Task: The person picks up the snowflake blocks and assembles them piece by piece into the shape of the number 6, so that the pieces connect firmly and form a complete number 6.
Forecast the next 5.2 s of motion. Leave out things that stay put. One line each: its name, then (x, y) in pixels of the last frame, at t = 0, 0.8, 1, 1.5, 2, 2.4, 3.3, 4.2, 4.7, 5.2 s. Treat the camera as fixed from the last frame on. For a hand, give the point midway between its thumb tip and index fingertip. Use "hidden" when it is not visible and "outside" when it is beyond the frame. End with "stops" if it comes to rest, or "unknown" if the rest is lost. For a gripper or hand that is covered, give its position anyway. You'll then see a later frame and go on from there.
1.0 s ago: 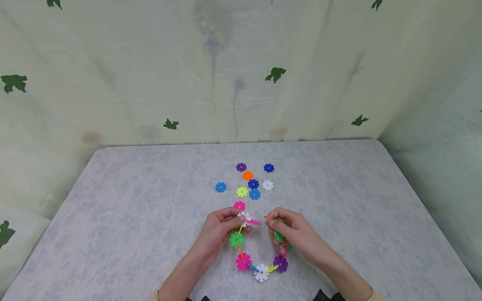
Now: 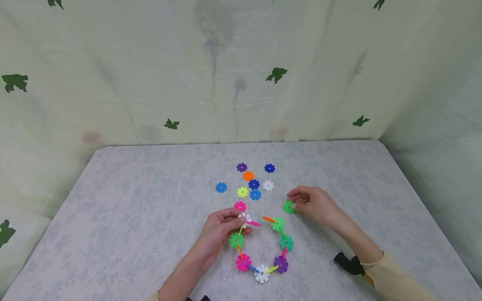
multicolored snowflake block ring: (261, 247) (269, 258) (270, 258) (272, 257) (269, 258) (266, 259) (263, 259) (261, 256) (260, 250) (259, 250)
green snowflake block: (289, 207) (289, 207) (289, 207) (289, 207) (289, 207) (289, 207) (286, 208) (285, 213) (273, 219) (270, 223)
left hand: (239, 217) (248, 225) (248, 225) (247, 226) (248, 226) (248, 227) (246, 225) (247, 222) stops
right hand: (284, 202) (251, 236) (253, 235) (253, 235) (257, 228) (256, 227) (277, 206) (276, 211) (267, 215) (263, 221)

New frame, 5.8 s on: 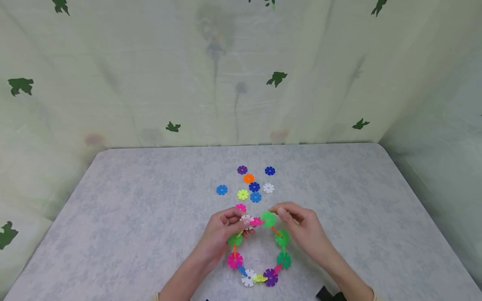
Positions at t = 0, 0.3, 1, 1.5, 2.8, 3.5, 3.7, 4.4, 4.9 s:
multicolored snowflake block ring: (260, 250) (257, 245) (254, 248) (256, 250) (256, 243) (255, 240) (255, 240) (252, 231) (248, 228)
green snowflake block: (269, 220) (261, 214) (249, 218) (255, 223) (246, 220) (246, 218) (246, 218) (244, 216) (243, 214)
white snowflake block: (268, 188) (268, 188) (268, 188) (268, 188) (268, 188) (269, 192) (269, 195) (276, 201) (280, 206)
right hand: (264, 211) (261, 218) (257, 226) (255, 228) (260, 217) (261, 190) (261, 195) (269, 202) (274, 205)

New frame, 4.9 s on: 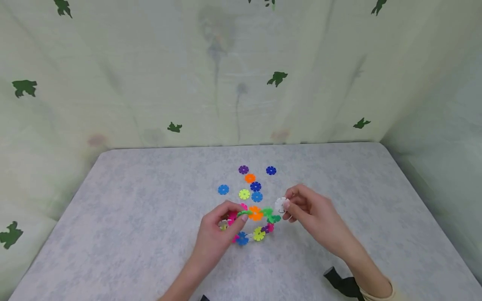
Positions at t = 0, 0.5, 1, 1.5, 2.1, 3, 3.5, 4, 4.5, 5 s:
multicolored snowflake block ring: (250, 227) (249, 230) (251, 235) (253, 248) (253, 255) (254, 256) stops
green snowflake block: (245, 213) (252, 220) (253, 223) (246, 220) (247, 226) (249, 228) stops
white snowflake block: (282, 205) (266, 217) (263, 222) (253, 213) (253, 219) (256, 220) stops
light blue snowflake block: (257, 196) (257, 196) (257, 196) (257, 196) (257, 197) (269, 211) (269, 215) stops
left hand: (241, 213) (248, 223) (249, 227) (238, 217) (239, 222) (242, 221) stops
right hand: (276, 204) (260, 213) (256, 218) (264, 197) (250, 197) (260, 209) stops

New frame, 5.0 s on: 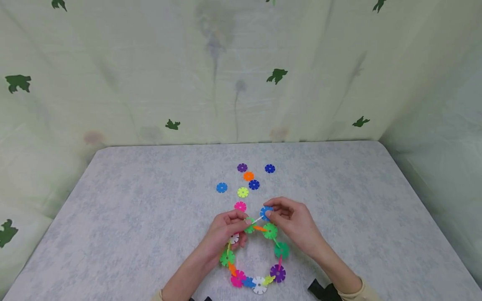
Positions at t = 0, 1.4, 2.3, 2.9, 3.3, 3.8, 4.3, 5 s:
multicolored snowflake block ring: (255, 256) (250, 263) (250, 262) (251, 261) (250, 262) (250, 262) (248, 261) (247, 266)
green snowflake block: (251, 226) (242, 235) (244, 234) (244, 234) (244, 235) (243, 235) (241, 234) (240, 239)
white snowflake block: (258, 220) (250, 226) (252, 225) (253, 225) (252, 226) (252, 225) (249, 225) (248, 229)
light blue snowflake block: (267, 213) (257, 220) (259, 219) (261, 219) (261, 221) (259, 220) (257, 219) (256, 222)
pink snowflake block: (240, 207) (240, 207) (267, 209) (274, 209) (274, 209) (270, 210) (265, 213) (263, 218)
right hand: (258, 210) (234, 208) (260, 207) (266, 204) (267, 204) (264, 206) (260, 212) (257, 216)

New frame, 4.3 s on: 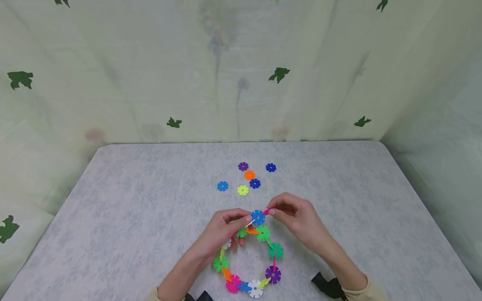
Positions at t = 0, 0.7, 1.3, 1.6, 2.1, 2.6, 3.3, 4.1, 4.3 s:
multicolored snowflake block ring: (249, 259) (248, 264) (249, 265) (251, 264) (254, 262) (253, 262) (253, 264) (253, 268) (252, 269)
green snowflake block: (242, 232) (241, 238) (241, 239) (240, 236) (241, 234) (241, 234) (239, 237) (238, 242) (237, 243)
white snowflake block: (250, 223) (249, 227) (248, 228) (246, 226) (247, 224) (247, 225) (246, 227) (247, 232) (246, 234)
light blue snowflake block: (258, 217) (257, 220) (256, 221) (253, 219) (253, 216) (253, 217) (252, 219) (254, 224) (253, 226)
pink snowflake block: (267, 212) (264, 216) (263, 216) (260, 209) (259, 207) (259, 208) (259, 210) (259, 216) (259, 219)
dark blue snowflake block: (255, 183) (255, 183) (255, 183) (255, 183) (255, 183) (260, 187) (272, 205) (267, 208) (266, 210)
right hand: (261, 210) (258, 215) (257, 214) (258, 198) (249, 184) (255, 186) (266, 201) (261, 205) (260, 207)

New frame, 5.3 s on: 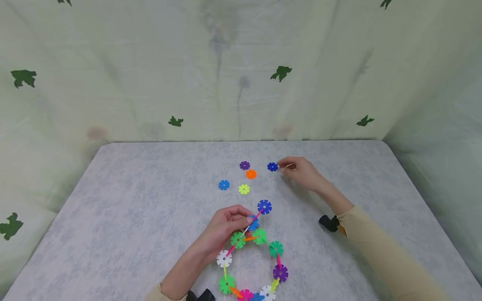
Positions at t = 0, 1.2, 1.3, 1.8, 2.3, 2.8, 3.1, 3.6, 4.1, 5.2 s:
multicolored snowflake block ring: (252, 268) (247, 267) (247, 269) (247, 272) (249, 276) (248, 275) stops
green snowflake block: (238, 240) (231, 244) (229, 247) (230, 250) (231, 254) (230, 253) (230, 253) (229, 254) stops
white snowflake block: (246, 230) (237, 235) (235, 238) (237, 240) (236, 244) (236, 242) (236, 242) (234, 243) (231, 245) (230, 245)
light blue snowflake block: (253, 223) (243, 226) (241, 229) (242, 231) (243, 235) (241, 233) (241, 233) (238, 234) (236, 234) (234, 235)
pink snowflake block: (258, 215) (249, 219) (247, 220) (248, 221) (248, 224) (246, 223) (246, 223) (243, 225) (240, 226) (239, 226)
dark blue snowflake block: (264, 207) (255, 208) (252, 209) (255, 212) (254, 215) (250, 213) (250, 214) (248, 215) stops
dark blue snowflake block: (273, 166) (279, 193) (279, 197) (267, 207) (263, 211) (261, 209) (261, 209) (259, 212) stops
orange snowflake block: (251, 174) (251, 174) (251, 174) (251, 174) (251, 174) (251, 174) (250, 174) (253, 180) (268, 196) (265, 213)
right hand: (273, 168) (271, 192) (271, 195) (262, 209) (257, 212) (252, 175) (244, 171) (246, 179) (260, 194) (256, 209)

